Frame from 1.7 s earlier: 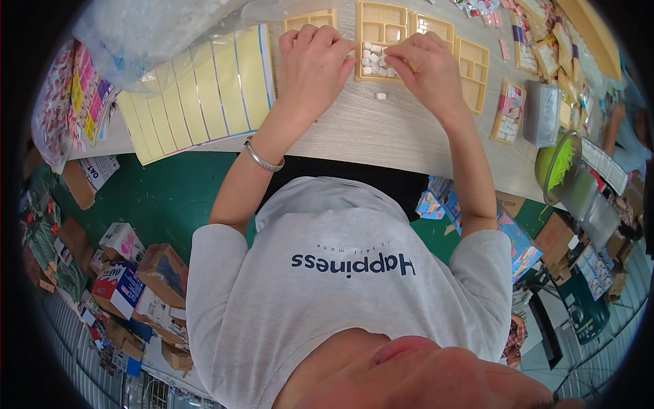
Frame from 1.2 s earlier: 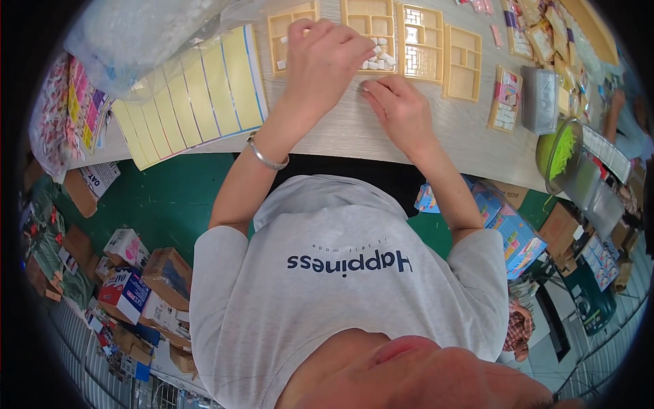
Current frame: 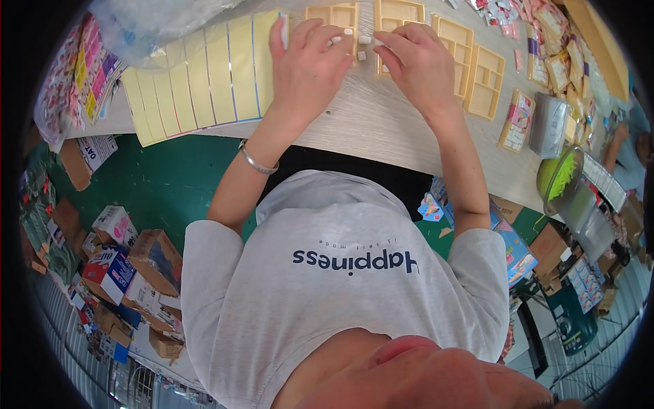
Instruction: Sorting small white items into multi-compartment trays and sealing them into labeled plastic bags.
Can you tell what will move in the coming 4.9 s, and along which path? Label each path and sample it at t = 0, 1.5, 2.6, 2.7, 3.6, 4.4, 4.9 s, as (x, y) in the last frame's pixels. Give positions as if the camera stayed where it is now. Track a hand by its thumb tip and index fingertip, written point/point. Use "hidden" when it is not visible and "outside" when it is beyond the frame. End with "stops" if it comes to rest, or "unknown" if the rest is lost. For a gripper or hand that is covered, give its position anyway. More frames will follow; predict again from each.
left hand: (350, 57)/(348, 38) (372, 68)/(342, 19) (294, 80)/(274, 43) (335, 85)/(323, 48) (436, 84)/(469, 28) (441, 75)/(450, 69) (313, 25)/(316, 14)
right hand: (381, 44)/(379, 33) outside unknown

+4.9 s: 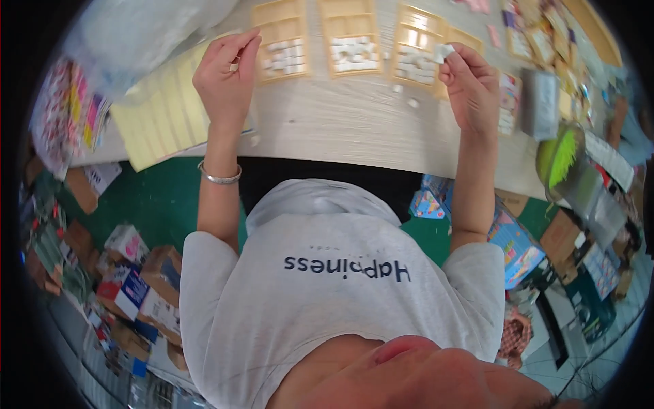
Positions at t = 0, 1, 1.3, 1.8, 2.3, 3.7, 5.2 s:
left hand: (263, 40)/(263, 30) (275, 93)/(265, 86) (279, 57)/(269, 51) (298, 78)/(264, 34) (316, 91)/(286, 32) unknown
right hand: (446, 55)/(440, 41) (292, 47)/(284, 38) (331, 47)/(325, 36) (333, 48)/(320, 35) (405, 72)/(406, 50) (404, 90)/(404, 79) unknown

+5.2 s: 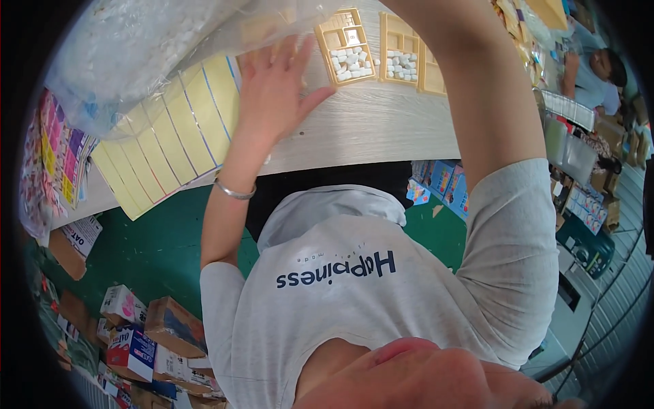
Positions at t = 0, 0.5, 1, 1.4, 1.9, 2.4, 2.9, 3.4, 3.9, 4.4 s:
yellow compartment tray: (345, 47) (329, 48) (321, 49) stops
handful of white candy pieces: hidden hidden hidden (440, 67) (449, 80) stops
left hand: (325, 80)/(311, 36) (358, 58)/(359, 64) (400, 70)/(402, 64) (400, 97)/(403, 56) (416, 99)/(420, 61) (430, 99)/(436, 74) (435, 121)/(442, 78) (403, 111)/(404, 92) (395, 94)/(395, 90) (387, 97)/(389, 62)

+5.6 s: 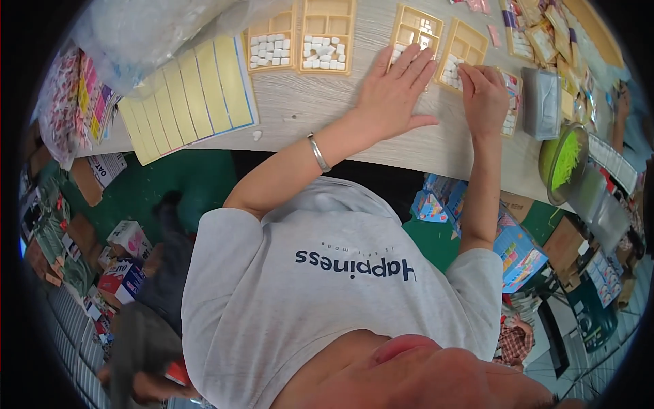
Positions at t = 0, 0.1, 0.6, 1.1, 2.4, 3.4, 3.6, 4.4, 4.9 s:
yellow compartment tray: (327, 36) (327, 36) (334, 34) (336, 37) (360, 56) stops
handful of white candy pieces: (407, 57) hidden hidden hidden (413, 70) stops
left hand: (434, 121)/(432, 63) (428, 115)/(421, 59) (342, 48)/(336, 44) (339, 75)/(335, 40) (359, 97)/(338, 37) outside outside (293, 39)/(309, 24) (325, 52)/(327, 28)
right hand: (464, 72)/(465, 66) (464, 74)/(464, 66) (359, 46)/(354, 35) (351, 44)/(351, 39) (432, 42)/(436, 31) outside outside (424, 17)/(429, 15) (381, 31)/(375, 19)

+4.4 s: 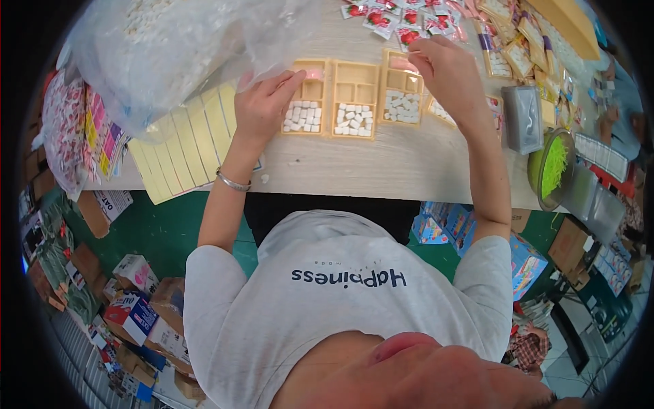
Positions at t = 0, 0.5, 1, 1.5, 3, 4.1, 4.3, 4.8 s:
small pink packet: hidden hidden hidden (469, 39) (456, 70) stops
left hand: (290, 87)/(303, 73) (320, 99)/(319, 76) (327, 100)/(318, 69) (368, 118)/(368, 81) (452, 137)/(460, 117) (408, 60)/(405, 56) (347, 29)/(348, 19) (356, 74)/(359, 68)
right hand: (405, 56)/(410, 53) (368, 74)/(362, 63) outside (461, 38)/(465, 35) (560, 143)/(558, 137) (470, 73)/(465, 59) (409, 72)/(399, 62) (523, 94)/(531, 83)

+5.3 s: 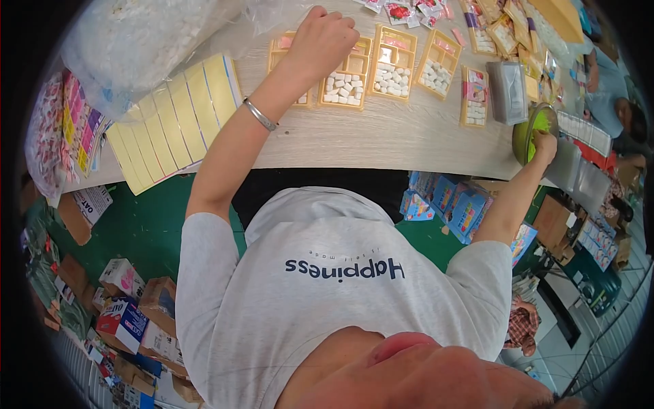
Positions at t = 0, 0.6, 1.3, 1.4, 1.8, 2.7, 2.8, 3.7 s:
strawberry print sachet: hidden hidden hidden hidden (327, 27) (315, 39) (318, 37) (301, 37)
strawberry print sachet: hidden hidden (440, 11) (438, 10) (407, 37) hidden hidden (406, 38)
strawberry print sachet: hidden hidden hidden hidden hidden (369, 18) (356, 35) (354, 29)
left hand: (353, 41)/(348, 36) (307, 62)/(294, 37) (381, 2)/outside (378, 4)/(362, 0) (323, 30)/(326, 22) (323, 69)/(315, 36) (328, 69)/(317, 35) (380, 77)/(372, 33)
right hand: (535, 128)/(539, 131) (553, 110)/(565, 111) (436, 11)/(442, 13) (435, 15)/(438, 16) (421, 30)/(427, 29) (378, 19)/(381, 16) (371, 31)/(372, 24) (463, 44)/(468, 42)

